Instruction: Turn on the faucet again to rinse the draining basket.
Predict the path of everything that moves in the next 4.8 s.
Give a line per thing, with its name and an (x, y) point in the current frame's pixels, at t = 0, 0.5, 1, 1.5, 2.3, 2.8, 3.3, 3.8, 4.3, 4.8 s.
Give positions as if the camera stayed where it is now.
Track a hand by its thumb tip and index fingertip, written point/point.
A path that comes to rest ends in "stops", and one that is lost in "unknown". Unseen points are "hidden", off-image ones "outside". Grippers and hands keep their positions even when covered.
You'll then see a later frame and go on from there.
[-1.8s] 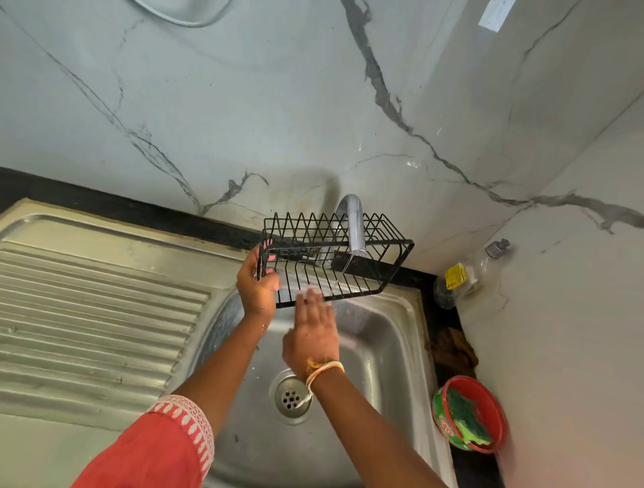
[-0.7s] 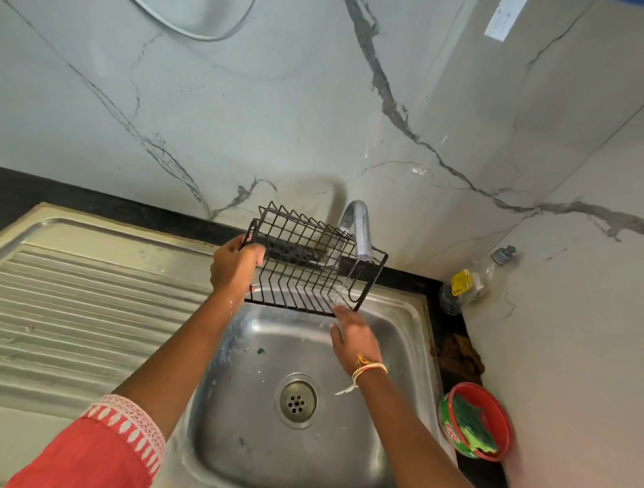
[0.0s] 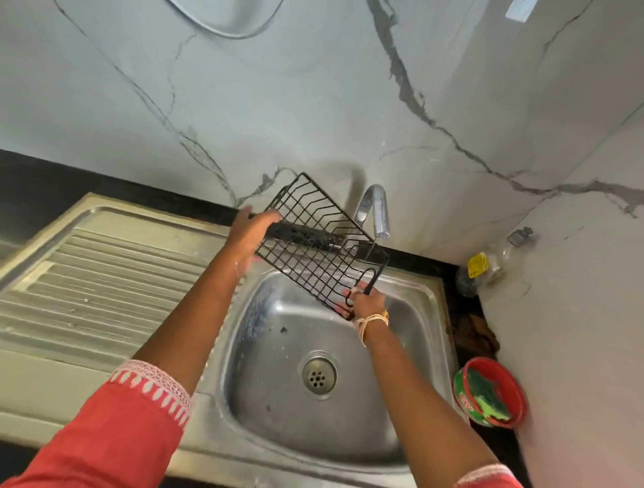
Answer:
black wire draining basket: (318, 244) (321, 223) (317, 217) (323, 234) (297, 245) (320, 266) (324, 278) (314, 270) (313, 266) (297, 275)
left hand: (279, 216)/(260, 209) (329, 285)/(298, 257) (327, 285)/(302, 253) (320, 300)/(302, 266) (277, 290)/(266, 268) (289, 296)/(280, 281) (295, 302)/(286, 285) (267, 283)/(233, 281) (238, 317)/(270, 322) (241, 326)/(260, 308)
right hand: (355, 292)/(357, 283) (325, 296)/(328, 285) (345, 274)/(346, 273) (359, 287)/(359, 290) (333, 298)/(332, 287) (339, 303)/(341, 287) (363, 266)/(359, 266) (358, 271)/(355, 267) (354, 277)/(353, 275) (330, 309)/(327, 303)

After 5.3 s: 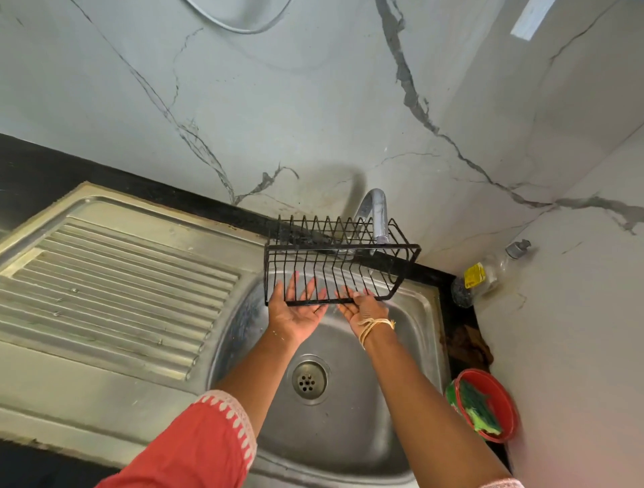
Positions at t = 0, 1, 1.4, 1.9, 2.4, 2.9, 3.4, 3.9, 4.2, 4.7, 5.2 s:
black wire draining basket: (337, 260) (381, 255) (380, 256) (375, 255) (332, 254) (324, 232) (291, 229) (300, 235) (299, 267) (326, 286) (335, 255)
left hand: (289, 278)/(306, 273) (327, 273)/(343, 267) (328, 275)/(343, 267) (318, 267)/(338, 260) (277, 266)/(297, 258) (333, 277)/(333, 270) (312, 282)/(310, 271) (306, 302)/(306, 282) (292, 328)/(287, 308) (274, 293)/(278, 295) (293, 302)/(305, 289)
right hand: (353, 298)/(358, 290) (341, 298)/(346, 280) (338, 297)/(340, 280) (337, 300)/(342, 277) (330, 315)/(335, 277) (325, 291)/(322, 272) (324, 309)/(317, 279) (352, 302)/(341, 283) (355, 276)/(354, 253) (364, 291)/(358, 288) (341, 290)/(332, 280)

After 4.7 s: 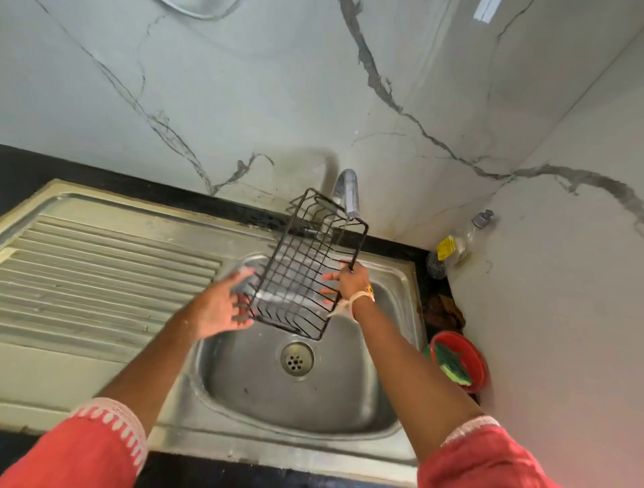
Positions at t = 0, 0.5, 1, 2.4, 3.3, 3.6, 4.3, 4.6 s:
black wire draining basket: (307, 267) (314, 237) (340, 233) (304, 232) (285, 229) (279, 241) (301, 219) (288, 229)
left hand: (255, 274)/(260, 277) (275, 282)/(286, 270) (304, 259)/(308, 252) (304, 258)/(290, 239) (294, 274)/(280, 240) (282, 285)/(274, 256) (302, 284)/(296, 262) (299, 303)/(294, 279)
right hand: (343, 269)/(338, 267) (321, 270)/(312, 261) (338, 267)/(341, 261) (318, 263)/(318, 256) (323, 281)/(327, 271) (332, 268)/(336, 252) (328, 271)/(320, 265) (332, 279)/(335, 274)

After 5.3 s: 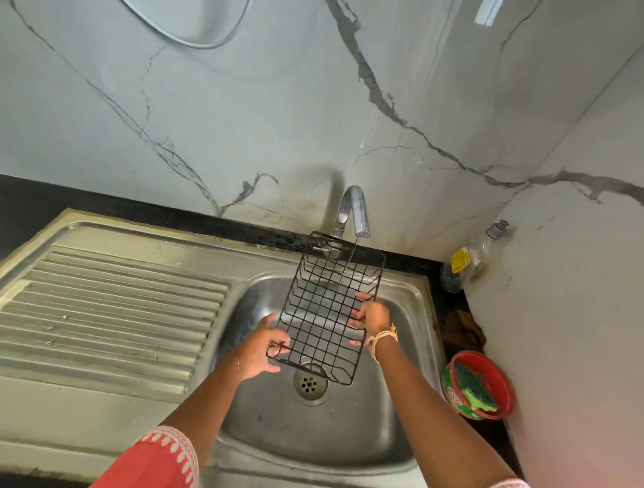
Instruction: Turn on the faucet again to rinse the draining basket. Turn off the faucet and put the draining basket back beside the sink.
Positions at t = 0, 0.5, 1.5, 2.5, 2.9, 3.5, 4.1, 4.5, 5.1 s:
black wire draining basket: (327, 310) (319, 327) (311, 333) (329, 355) (315, 375) (179, 306) (90, 303) (68, 313) (87, 306)
left hand: (292, 340)/(291, 324) (290, 327)/(301, 319) (278, 340)/(290, 327) (303, 331)/(308, 351) (283, 331)/(297, 360) (139, 344)/(180, 336) (24, 296)/(65, 311) (22, 296)/(45, 297) (53, 299)/(68, 294)
right hand: (363, 321)/(351, 300) (362, 290)/(366, 302) (353, 262)/(349, 261) (360, 361)/(353, 371) (358, 367)/(345, 377) (265, 304)/(254, 314) (110, 286)/(131, 305) (91, 272)/(152, 281) (103, 268)/(159, 280)

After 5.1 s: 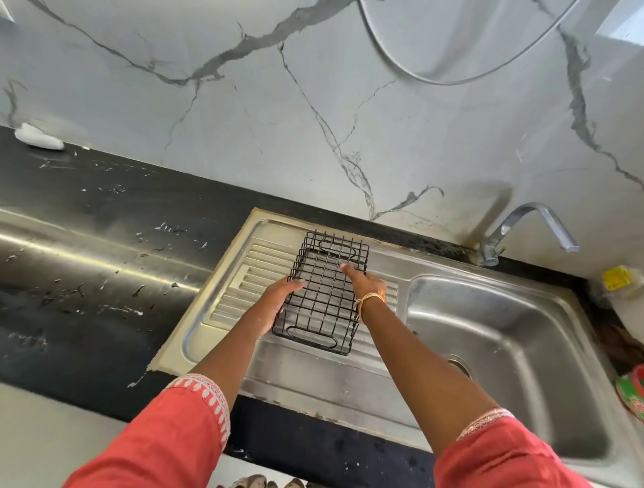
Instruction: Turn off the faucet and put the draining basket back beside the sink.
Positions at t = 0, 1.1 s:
left hand: (307, 284)/(308, 280) (284, 312)/(283, 308)
right hand: (340, 261)/(361, 274) (355, 293)/(359, 309)

